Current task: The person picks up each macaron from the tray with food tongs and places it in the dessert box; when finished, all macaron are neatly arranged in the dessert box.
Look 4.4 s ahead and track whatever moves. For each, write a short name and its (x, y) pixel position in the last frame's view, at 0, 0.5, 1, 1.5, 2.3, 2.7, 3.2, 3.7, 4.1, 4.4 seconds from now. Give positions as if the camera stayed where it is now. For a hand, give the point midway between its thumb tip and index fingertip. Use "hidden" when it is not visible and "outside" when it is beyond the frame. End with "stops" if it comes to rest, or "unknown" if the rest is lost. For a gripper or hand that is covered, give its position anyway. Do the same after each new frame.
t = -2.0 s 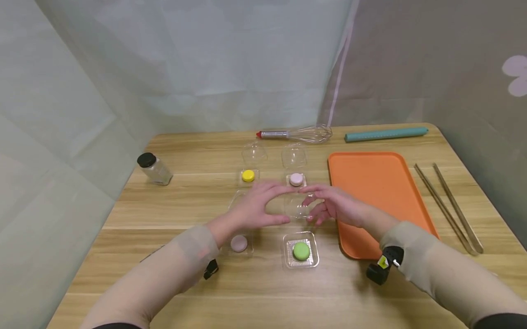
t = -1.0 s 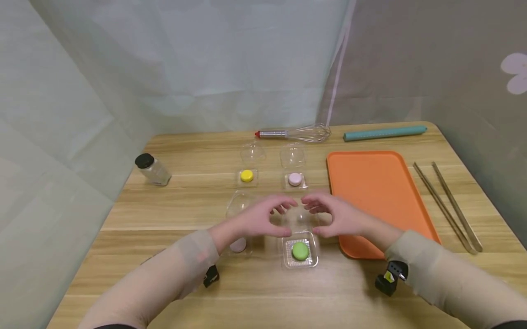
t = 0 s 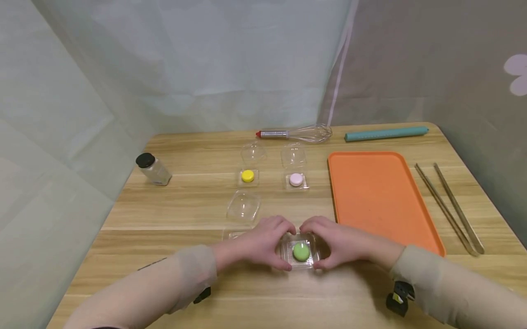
left hand: (285, 252) (285, 244) (285, 248) (285, 248) (281, 242) (244, 214) (223, 199) (228, 201) (231, 201) (232, 199)
right hand: (300, 251) (299, 245) (299, 250) (298, 250) (298, 245) (288, 214) (257, 203) (247, 202) (245, 202) (245, 196)

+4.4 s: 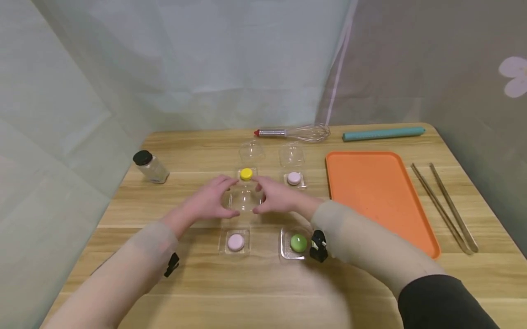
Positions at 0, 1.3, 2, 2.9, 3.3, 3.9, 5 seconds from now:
clear plastic dome lid: (245, 198) (246, 201) (245, 203) (234, 237) (233, 239) (237, 236) (238, 238)
left hand: (230, 197) (231, 201) (231, 199) (218, 239) (217, 242) (225, 237) (224, 239)
right hand: (243, 194) (243, 183) (239, 199) (229, 236) (229, 239) (235, 243) (236, 235)

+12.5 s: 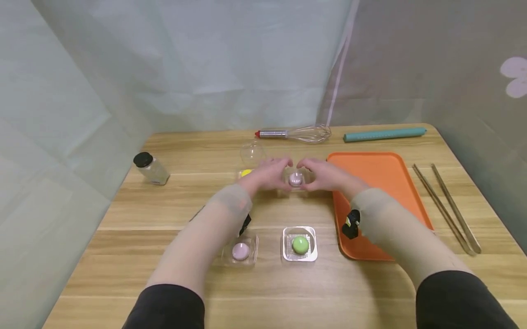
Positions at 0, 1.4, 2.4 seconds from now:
left hand: (284, 178) (249, 163) (234, 154)
right hand: (290, 178) (293, 177) (274, 152)

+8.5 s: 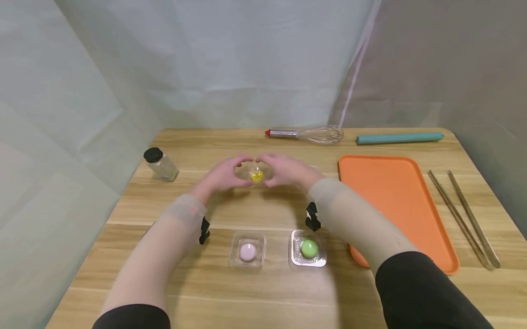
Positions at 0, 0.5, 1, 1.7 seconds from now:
right hand: (250, 173) (250, 177) (265, 172) (288, 176)

